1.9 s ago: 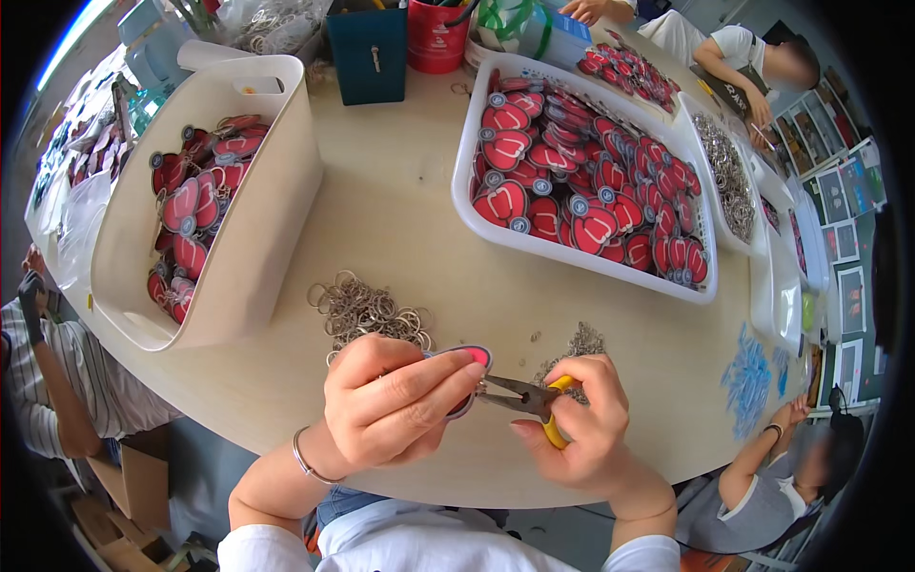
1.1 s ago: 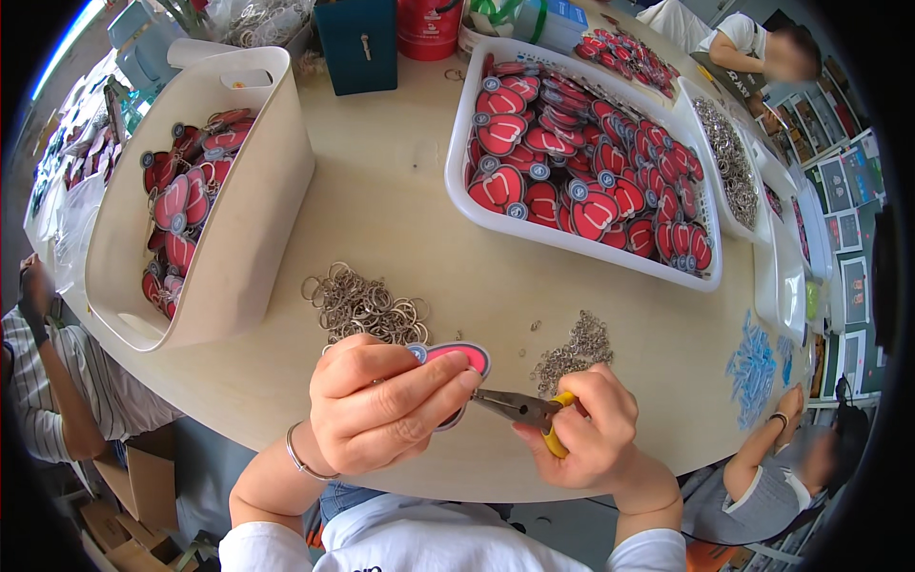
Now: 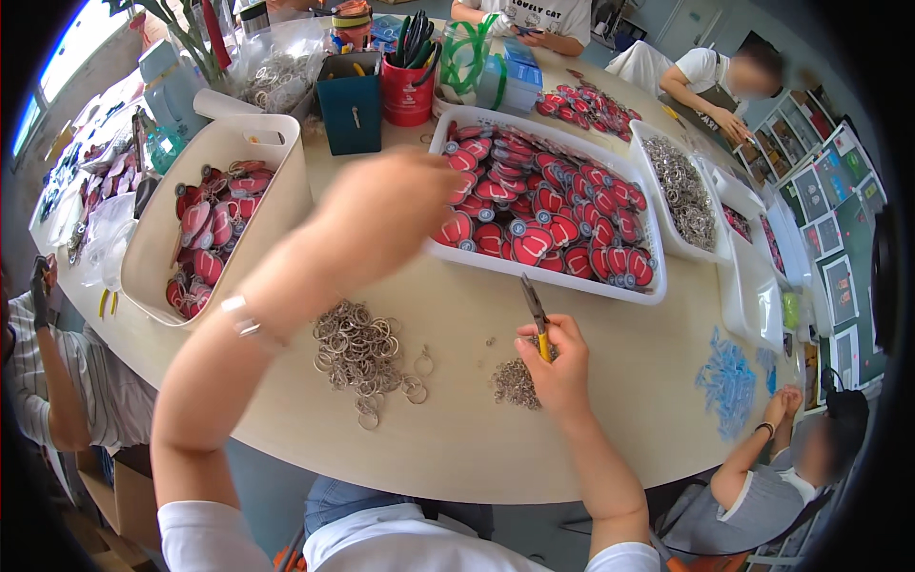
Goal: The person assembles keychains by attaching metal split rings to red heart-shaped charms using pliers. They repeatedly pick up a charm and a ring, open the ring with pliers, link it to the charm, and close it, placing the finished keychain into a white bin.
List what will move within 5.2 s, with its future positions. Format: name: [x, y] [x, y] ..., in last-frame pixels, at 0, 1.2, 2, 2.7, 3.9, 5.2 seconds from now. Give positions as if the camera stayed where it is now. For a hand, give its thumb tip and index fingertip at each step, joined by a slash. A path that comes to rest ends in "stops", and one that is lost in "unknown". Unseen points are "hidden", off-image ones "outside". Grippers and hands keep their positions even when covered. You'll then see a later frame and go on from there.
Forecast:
yellow-handled pliers: [539, 317] [520, 333] [498, 350] [487, 364] [430, 359] [503, 313]
red heart-shaped charm: hidden [451, 360] [454, 382] [444, 386] [328, 299] [437, 380]
small metal jump ring: hidden hidden [470, 378] [459, 381] [340, 284] [453, 370]
left hand: [441, 219]/[451, 183] [455, 368]/[456, 360] [458, 386]/[459, 375] [444, 390]/[450, 376] [338, 292]/[334, 287] [438, 384]/[442, 370]
right hand: [516, 344]/[523, 337] [489, 365]/[500, 356] [471, 376]/[485, 369] [463, 385]/[478, 378] [441, 378]/[446, 364] [468, 363]/[477, 361]

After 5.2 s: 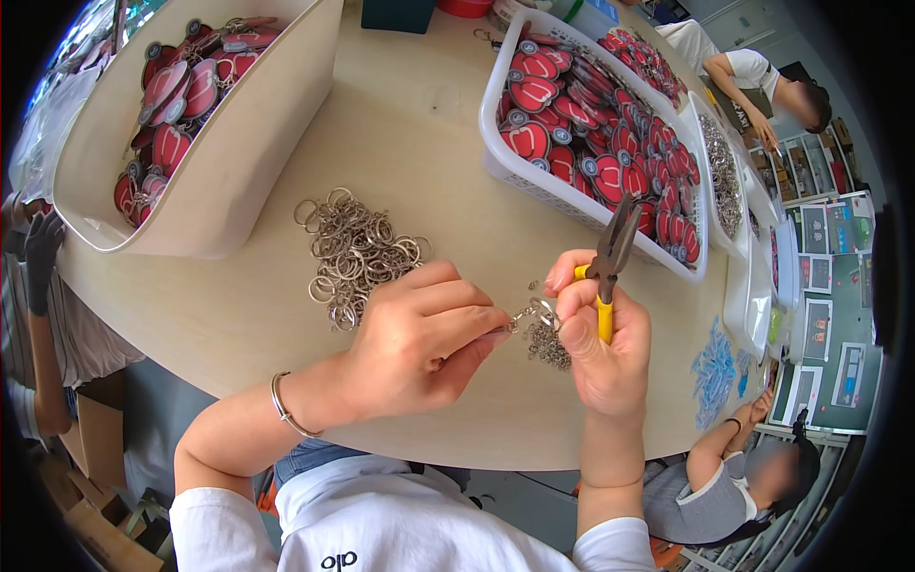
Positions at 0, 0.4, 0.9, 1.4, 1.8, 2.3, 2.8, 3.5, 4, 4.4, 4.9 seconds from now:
yellow-handled pliers: [608, 269] [622, 274] [625, 280] [628, 287] [548, 345] [540, 362] [527, 374] [521, 379] [514, 389] stops
red heart-shaped charm: [489, 333] [489, 332] [488, 332] [482, 325] [469, 321] [461, 329] [446, 328] [448, 333] stops
metal key ring with chain: [542, 313] [557, 318] [544, 330] [557, 335] [537, 331] [510, 326] [483, 321] [486, 333] hidden hidden hidden
small metal jump ring: [512, 323] [509, 323] [510, 322] [505, 309] [489, 337] [477, 352] [465, 357] [466, 364] [458, 376] [465, 366] [456, 367]
left hand: [486, 337]/[503, 323] [483, 332]/[501, 319] [484, 332]/[502, 319] [465, 324]/[493, 305] [443, 329]/[487, 314] [445, 334]/[482, 325] [424, 338]/[465, 330] [430, 338]/[470, 339] [428, 339]/[461, 345] stops

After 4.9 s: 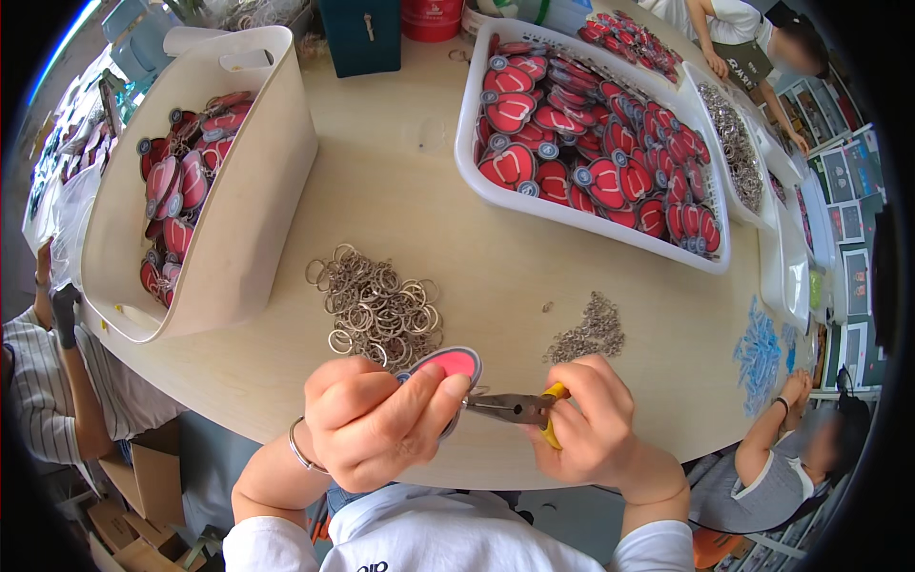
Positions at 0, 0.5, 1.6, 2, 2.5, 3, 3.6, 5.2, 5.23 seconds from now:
yellow-handled pliers: [530, 409] [648, 186] [546, 276] [555, 299] [534, 326] [563, 297] [539, 303] [563, 305] [559, 302]
red heart-shaped charm: [446, 378] [138, 123] hidden hidden hidden hidden hidden hidden hidden
red heart-shaped charm: hidden [634, 186] [482, 311] [480, 310] [471, 302] [490, 328] [492, 338] [490, 350] [487, 348]
left hand: [428, 381]/[458, 383] [134, 119]/[128, 126] [494, 315]/[486, 314] [490, 313]/[482, 312] [474, 308]/[469, 301] [494, 335]/[497, 319] [500, 350]/[503, 334] [488, 348]/[496, 338] [484, 344]/[491, 335]
right hand: [523, 421]/[550, 415] [613, 217]/[637, 214] [550, 302]/[560, 296] [559, 322]/[572, 314] [545, 355]/[556, 346] [532, 337]/[540, 330] [523, 351]/[538, 339] [512, 344]/[522, 339] [508, 343]/[519, 337]

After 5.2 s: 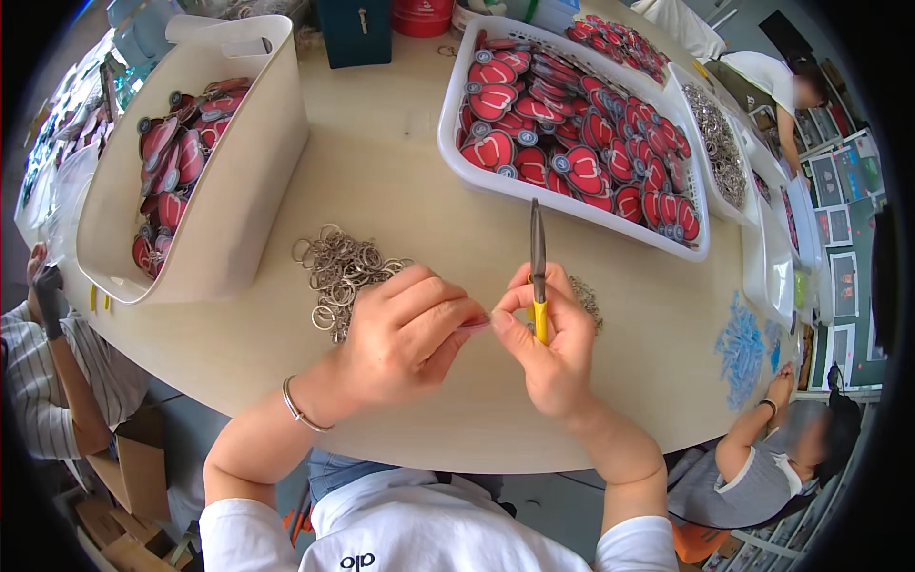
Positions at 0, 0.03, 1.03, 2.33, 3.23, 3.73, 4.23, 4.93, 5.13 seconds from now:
yellow-handled pliers: [539, 283] [536, 280] [493, 286] [591, 294] [611, 316] [555, 365] [541, 376] [532, 385] [531, 389]
red heart-shaped charm: [467, 326] [465, 323] [414, 282] [466, 326] [447, 329] [444, 364] [440, 371] [438, 377] [439, 381]
metal key ring with chain: hidden hidden [466, 335] [528, 311] [550, 324] [480, 355] [476, 353] stops
small metal jump ring: [490, 320] [487, 318] [449, 273] [494, 319] [475, 317] [472, 363] [468, 375] [464, 381] [464, 384]
left hand: [466, 324]/[473, 312] [462, 320]/[469, 309] [433, 278]/[426, 272] [476, 328]/[472, 317] [454, 323]/[456, 311] [428, 358]/[455, 349] [444, 371]/[449, 361] [433, 362]/[449, 365] [429, 362]/[451, 369]
right hand: [489, 320]/[500, 316] [486, 319]/[496, 314] [480, 340]/[502, 316] [528, 322]/[544, 318] [546, 338]/[560, 328] [524, 406]/[568, 376] [520, 404]/[562, 387] [512, 403]/[551, 395] [512, 407]/[551, 398]

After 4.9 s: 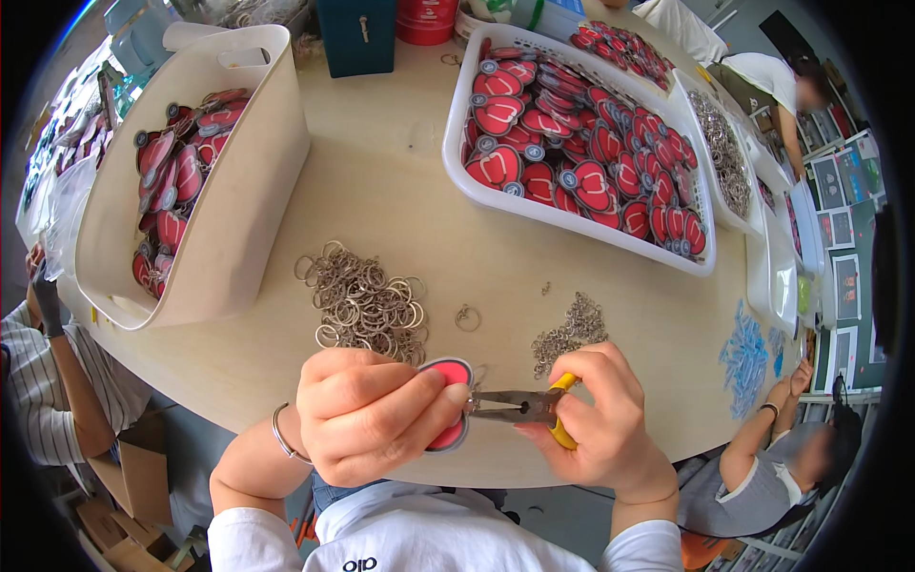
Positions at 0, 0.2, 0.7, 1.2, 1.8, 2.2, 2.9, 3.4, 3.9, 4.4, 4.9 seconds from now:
yellow-handled pliers: [539, 406] [538, 409] [541, 413] [533, 412] [610, 165] [653, 183] [534, 307] [550, 295] [541, 310] [536, 313] [541, 321]
red heart-shaped charm: [446, 403] [447, 407] [445, 412] [442, 408] [142, 111] hidden hidden hidden hidden hidden hidden
red heart-shaped charm: hidden hidden hidden hidden hidden [636, 194] [458, 311] [476, 329] [483, 344] [478, 352] [489, 361]
metal key ring with chain: [478, 376] [479, 379] [481, 385] [307, 269] [163, 142] hidden hidden hidden hidden hidden hidden
left hand: [440, 387]/[458, 393] [437, 387]/[460, 396] [433, 399]/[454, 404] [430, 395]/[455, 397] [147, 125]/[144, 109] [242, 169]/[231, 73] [473, 321]/[467, 309] [484, 340]/[483, 321] [497, 358]/[488, 341] [499, 374]/[483, 351] [491, 366]/[490, 350]
right hand: [519, 424]/[557, 416] [519, 427]/[557, 419] [520, 429]/[567, 419] [526, 425]/[557, 420] [590, 202]/[616, 196] [613, 193]/[633, 199] [534, 345]/[545, 334] [527, 331]/[534, 324] [513, 351]/[518, 347] [508, 355]/[514, 350] [510, 357]/[524, 348]

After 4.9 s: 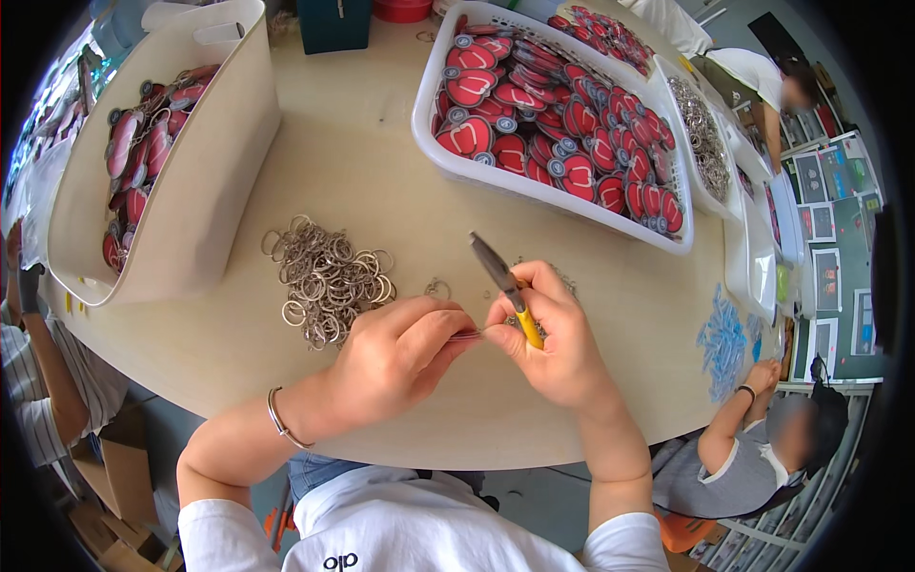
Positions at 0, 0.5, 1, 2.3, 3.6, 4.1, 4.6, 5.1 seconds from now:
yellow-handled pliers: [513, 295] [511, 308] [450, 259] [583, 238] [530, 355] [533, 361] [531, 374] [529, 395]
red heart-shaped charm: [460, 336] [452, 333] [379, 262] [448, 323] [424, 346] [420, 349] [416, 355] [416, 363]
metal key ring with chain: [437, 290] [437, 290] [440, 293] [488, 313] hidden hidden hidden hidden
small metal jump ring: [482, 333] [474, 327] [405, 252] [471, 316] [452, 340] [455, 355] [453, 366] [450, 385]
left hand: [462, 342]/[460, 324] [456, 338]/[460, 320] [387, 265]/[389, 250] [448, 326]/[453, 313] [388, 349]/[428, 315] [420, 364]/[430, 330] [410, 348]/[425, 348] [402, 361]/[419, 365]
right hand: [482, 332]/[496, 322] [475, 330]/[495, 320] [445, 304]/[461, 283] [474, 329]/[510, 306] [500, 386]/[545, 368] [505, 396]/[552, 374] [504, 400]/[548, 384] [505, 408]/[557, 406]

